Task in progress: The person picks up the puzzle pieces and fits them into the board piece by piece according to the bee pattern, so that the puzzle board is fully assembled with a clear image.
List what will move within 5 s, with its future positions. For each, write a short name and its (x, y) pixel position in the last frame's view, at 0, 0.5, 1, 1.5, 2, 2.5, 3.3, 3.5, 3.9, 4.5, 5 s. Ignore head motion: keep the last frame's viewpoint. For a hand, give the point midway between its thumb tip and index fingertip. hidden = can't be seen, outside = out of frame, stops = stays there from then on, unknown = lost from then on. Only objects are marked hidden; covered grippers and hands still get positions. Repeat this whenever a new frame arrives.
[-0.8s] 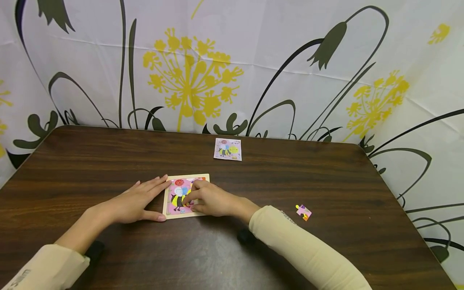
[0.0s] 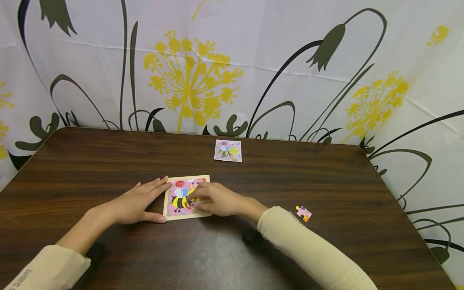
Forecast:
right hand: (183, 204) (207, 197) (253, 194) (288, 206) (293, 212) stops

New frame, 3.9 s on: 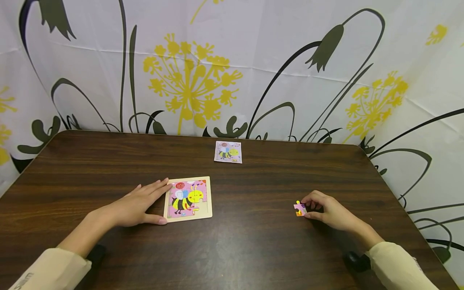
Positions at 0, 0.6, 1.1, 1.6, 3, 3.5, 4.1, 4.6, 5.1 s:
pink and orange jigsaw piece: (300, 209) (298, 209) (298, 208) (282, 205) (205, 207) (200, 209) stops
right hand: (293, 209) (292, 211) (291, 210) (276, 206) (202, 206) (197, 208) stops

